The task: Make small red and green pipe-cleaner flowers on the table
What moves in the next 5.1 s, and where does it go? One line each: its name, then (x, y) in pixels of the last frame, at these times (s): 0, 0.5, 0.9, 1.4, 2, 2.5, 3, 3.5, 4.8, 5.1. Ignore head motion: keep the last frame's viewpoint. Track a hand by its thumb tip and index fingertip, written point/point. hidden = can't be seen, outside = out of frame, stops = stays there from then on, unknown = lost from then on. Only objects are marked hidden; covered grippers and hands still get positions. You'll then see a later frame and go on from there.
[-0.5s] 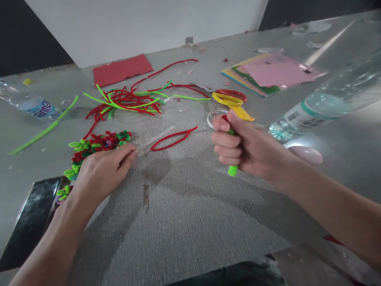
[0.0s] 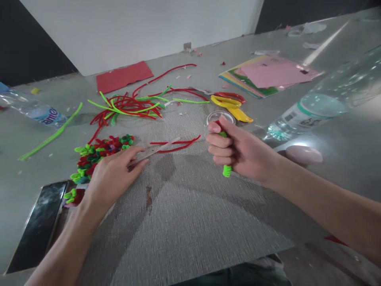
thin translucent white stick: (155, 151) (162, 146) stops
green pipe-cleaner coil: (227, 171) (225, 170) (216, 166) (205, 160) (194, 154) (197, 157) (200, 159) (202, 165) (187, 172) (187, 172)
red pipe-cleaner coil: hidden hidden hidden hidden (186, 160) (188, 158) (191, 161) (191, 166) (176, 172) (176, 172)
green pipe-cleaner coil: (223, 134) (220, 135) (202, 147) (182, 161) (162, 174) (162, 174) (162, 174) (162, 174) hidden hidden
red pipe-cleaner coil: (219, 125) (218, 126) (191, 149) (166, 169) (158, 177) (158, 178) (156, 173) (155, 175) hidden hidden
left hand: (145, 160)/(144, 151) (138, 154)/(136, 159) (132, 151)/(135, 156) (141, 155)/(142, 160) (161, 177)/(160, 167) (165, 181)/(163, 173) (164, 174)/(161, 171) (164, 177)/(163, 172) (175, 177)/(172, 172) (172, 177)/(171, 170)
right hand: (217, 115)/(222, 135) (215, 117)/(219, 135) (197, 138)/(206, 154) (168, 172)/(174, 167) (181, 167)/(181, 147) (195, 162)/(191, 158) (194, 162)/(193, 162) (192, 172)/(193, 167) (177, 137)/(179, 138) (141, 114)/(141, 112)

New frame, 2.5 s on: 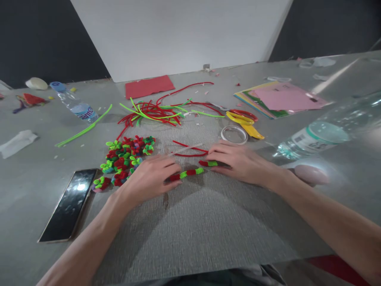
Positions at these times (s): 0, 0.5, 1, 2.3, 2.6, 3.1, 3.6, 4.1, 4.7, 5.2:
long green pipe cleaner: (145, 116) (145, 116) (145, 116) (145, 116) (145, 116) (145, 116) (145, 116) (143, 111) (156, 98) (190, 63)
green pipe-cleaner coil: (212, 164) (214, 166) (216, 171) (201, 176) stops
red pipe-cleaner coil: (204, 164) (205, 166) (205, 171) (191, 174) stops
left hand: (181, 181)/(180, 174) (180, 175)/(177, 172) (180, 178)/(179, 173) (190, 179)/(187, 174) (187, 178)/(187, 173) (187, 180)/(186, 176) (187, 180)/(187, 176) (187, 180)/(186, 174) (186, 179)/(183, 175) (190, 185)/(191, 171)
right hand: (210, 168)/(205, 164) (209, 168)/(207, 168) (206, 176)/(206, 172) (197, 143)/(198, 145) (166, 121)/(165, 118) (161, 114)/(162, 109) (163, 112)/(163, 110) (148, 115)/(144, 117) unknown

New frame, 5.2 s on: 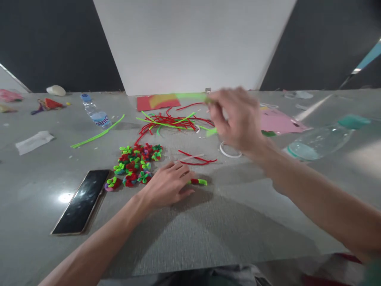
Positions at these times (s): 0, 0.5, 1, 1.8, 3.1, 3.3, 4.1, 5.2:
long green pipe cleaner: (204, 97) (242, 141) (242, 143) (240, 149) (225, 163) (224, 164) (221, 166) (222, 172)
green pipe-cleaner coil: (203, 183) (205, 182) (193, 165) (193, 163) (199, 170) (199, 170) (199, 170) (205, 174)
left hand: (193, 190)/(194, 178) (205, 184)/(199, 182) (195, 167)/(195, 164) (197, 166)/(194, 163) (201, 172)/(200, 169) (201, 172)/(201, 170) (200, 172)/(201, 170) (201, 175)/(203, 175)
right hand: (215, 100)/(208, 106) (245, 141)/(242, 150) (247, 144)/(243, 152) (241, 151)/(238, 156) (228, 167)/(226, 170) (226, 169)/(225, 173) (223, 170)/(220, 173) (218, 176)/(213, 176)

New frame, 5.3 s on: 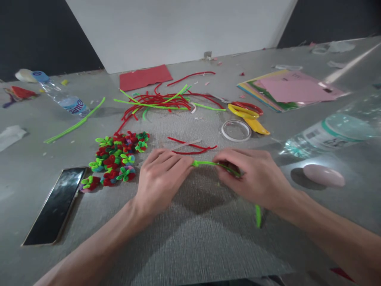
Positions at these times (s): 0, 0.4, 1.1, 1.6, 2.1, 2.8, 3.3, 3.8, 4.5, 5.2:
long green pipe cleaner: (215, 164) (248, 214) (216, 169) (217, 165) (206, 163) (225, 147) (223, 150) (219, 156) (262, 220) (268, 226)
green pipe-cleaner coil: (195, 164) (199, 167) (208, 168) (219, 166) (230, 161) (247, 153) (246, 157) (244, 165) hidden hidden
red pipe-cleaner coil: hidden hidden hidden hidden hidden (182, 159) (179, 156) (180, 157) (194, 171) (208, 175)
left hand: (192, 166)/(193, 167) (192, 168)/(195, 167) (191, 169)/(196, 173) (191, 168)/(194, 172) (191, 166)/(193, 162) (182, 162)/(186, 161) (182, 158)/(184, 157) (183, 158)/(186, 157) (198, 171)/(199, 169) (198, 174)/(201, 174)
right hand: (220, 166)/(215, 168) (215, 169)/(209, 174) (210, 171)/(205, 171) (214, 167)/(210, 167) (215, 163)/(211, 169) (233, 148)/(228, 149) (231, 151)/(225, 152) (225, 158)/(219, 160) (217, 170)/(208, 175) (206, 177)/(202, 177)

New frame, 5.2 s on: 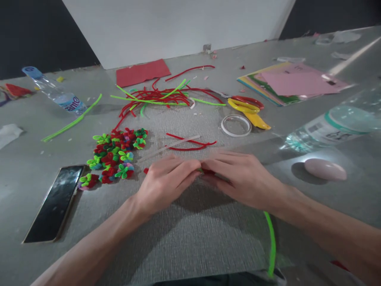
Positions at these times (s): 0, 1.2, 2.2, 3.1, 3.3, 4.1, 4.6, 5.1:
long green pipe cleaner: (268, 221) (264, 202) (263, 206) (260, 209) (258, 211) (238, 199) (240, 190) (252, 201)
red pipe-cleaner coil: (207, 171) (233, 155) (228, 161) (229, 161) (224, 163) (222, 166) (229, 159) hidden
green pipe-cleaner coil: hidden (178, 168) (185, 161) (202, 159) (202, 161) (213, 163) (220, 155) (229, 164)
left hand: (197, 170)/(200, 170) (179, 170)/(178, 169) (183, 164)/(191, 154) (186, 164)/(191, 160) (189, 166)/(190, 166) (178, 152)/(178, 156) (170, 147)/(172, 150) (184, 157)/(184, 162)
right hand: (206, 173)/(202, 173) (224, 151)/(216, 153) (219, 159)/(217, 164) (218, 159)/(213, 164) (215, 166)/(203, 154) (213, 166)/(210, 168) (219, 159)/(214, 157) (215, 161)/(209, 159)

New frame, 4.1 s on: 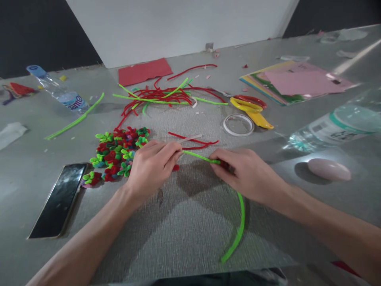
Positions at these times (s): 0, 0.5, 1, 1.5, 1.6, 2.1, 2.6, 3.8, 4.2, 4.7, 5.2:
long green pipe cleaner: (240, 198) (242, 189) (255, 200) (258, 195) (259, 196) (262, 201) (261, 206) (255, 209) (244, 193) (259, 201) (259, 201)
red pipe-cleaner coil: (224, 165) (231, 158) hidden hidden hidden hidden hidden hidden hidden hidden hidden
green pipe-cleaner coil: (215, 162) (222, 154) (231, 163) (239, 159) (239, 160) (236, 163) (232, 169) (228, 172) (230, 159) (236, 162) (237, 163)
red pipe-cleaner coil: (176, 168) (176, 168) (176, 168) (176, 168) (173, 163) (181, 157) (186, 161) (212, 165) (220, 154) (227, 158) (229, 159)
green pipe-cleaner coil: hidden hidden hidden (164, 168) (164, 168) (168, 163) hidden hidden (166, 163) (169, 165) (180, 161)
left hand: (180, 151)/(181, 155) (173, 145)/(174, 149) (186, 156)/(186, 161) (176, 168)/(177, 157) (175, 166)/(173, 163) (182, 159)/(186, 159) (187, 163)/(190, 163) (188, 165)/(193, 169) (181, 155)/(184, 159) (168, 167)/(170, 165) (181, 163)/(187, 156)
right hand: (215, 165)/(212, 167) (221, 158)/(216, 156) (217, 160)/(211, 158) (222, 153)/(219, 155) (223, 153)/(219, 156) (222, 157)/(222, 164) (217, 163)/(220, 172) (210, 167)/(209, 170) (216, 157)/(212, 154) (218, 158)/(216, 163) (220, 157)/(217, 161)

